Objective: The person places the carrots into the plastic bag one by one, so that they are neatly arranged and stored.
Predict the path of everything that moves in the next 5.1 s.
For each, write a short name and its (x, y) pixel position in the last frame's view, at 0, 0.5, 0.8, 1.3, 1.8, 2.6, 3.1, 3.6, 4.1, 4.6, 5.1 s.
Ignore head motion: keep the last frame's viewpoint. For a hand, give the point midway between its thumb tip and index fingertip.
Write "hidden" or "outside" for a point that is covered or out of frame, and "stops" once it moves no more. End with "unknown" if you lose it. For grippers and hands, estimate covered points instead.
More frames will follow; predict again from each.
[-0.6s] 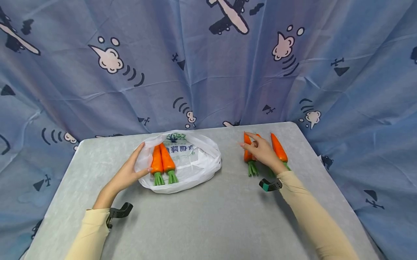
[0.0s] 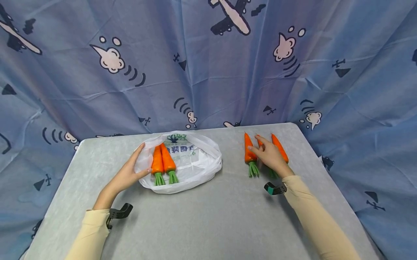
orange toy carrot with green top: (250, 154) (250, 154) (250, 154) (250, 153) (249, 153) (245, 152) (243, 151) (239, 151) (234, 152) (227, 155) (218, 163)
right hand: (258, 141) (257, 145) (256, 145) (256, 147) (255, 148) (251, 147) (249, 147) (245, 147) (240, 147) (232, 151) (222, 158)

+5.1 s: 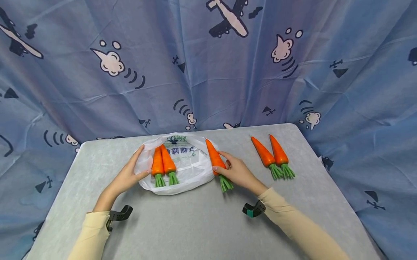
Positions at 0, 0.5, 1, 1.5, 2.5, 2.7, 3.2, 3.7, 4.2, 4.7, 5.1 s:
orange toy carrot with green top: (217, 163) (208, 167) (198, 166) (191, 162) (182, 161) (182, 160) (180, 158) stops
right hand: (222, 159) (213, 163) (203, 162) (196, 159) (187, 156) (186, 155) (185, 154) stops

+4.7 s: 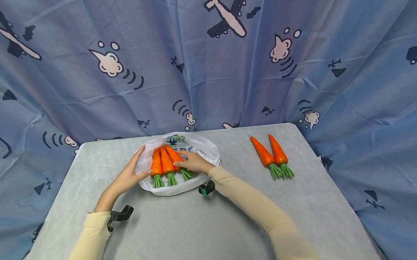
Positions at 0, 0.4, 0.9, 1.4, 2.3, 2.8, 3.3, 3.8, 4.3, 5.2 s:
right hand: (182, 157) (182, 157) (183, 156) (183, 156) (193, 150) (208, 143) (225, 140) (240, 140) (254, 138) (269, 142)

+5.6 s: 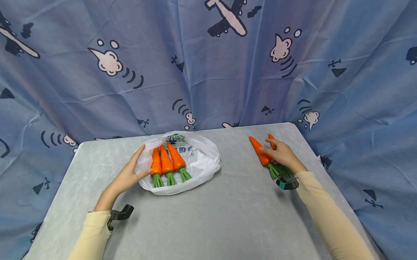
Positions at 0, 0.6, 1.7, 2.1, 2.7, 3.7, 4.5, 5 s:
orange toy carrot with green top: (264, 156) (258, 158) (254, 158) (254, 158) (252, 159) (241, 156) (231, 155) (225, 157)
right hand: (269, 144) (265, 149) (258, 151) (258, 151) (257, 151) (246, 149) (235, 150) (229, 152)

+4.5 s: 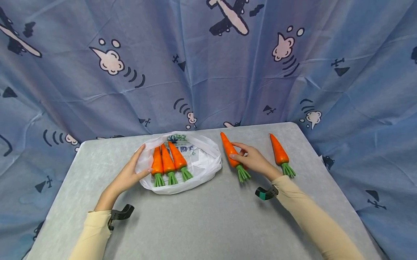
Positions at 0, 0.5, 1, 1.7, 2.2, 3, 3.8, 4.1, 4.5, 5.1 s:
orange toy carrot with green top: (233, 155) (226, 157) (220, 158) (211, 160) (203, 159) (193, 154) (189, 153) stops
right hand: (237, 149) (230, 151) (225, 152) (214, 154) (206, 153) (196, 150) stops

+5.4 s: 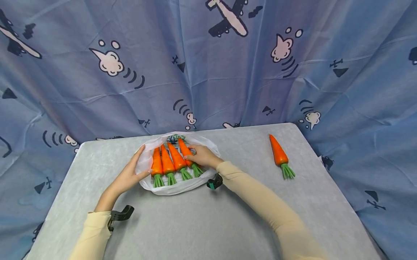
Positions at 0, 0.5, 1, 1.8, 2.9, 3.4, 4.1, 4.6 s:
right hand: (193, 151) (193, 153) (191, 154) (193, 154) (211, 144) (228, 141) (250, 140) (266, 138)

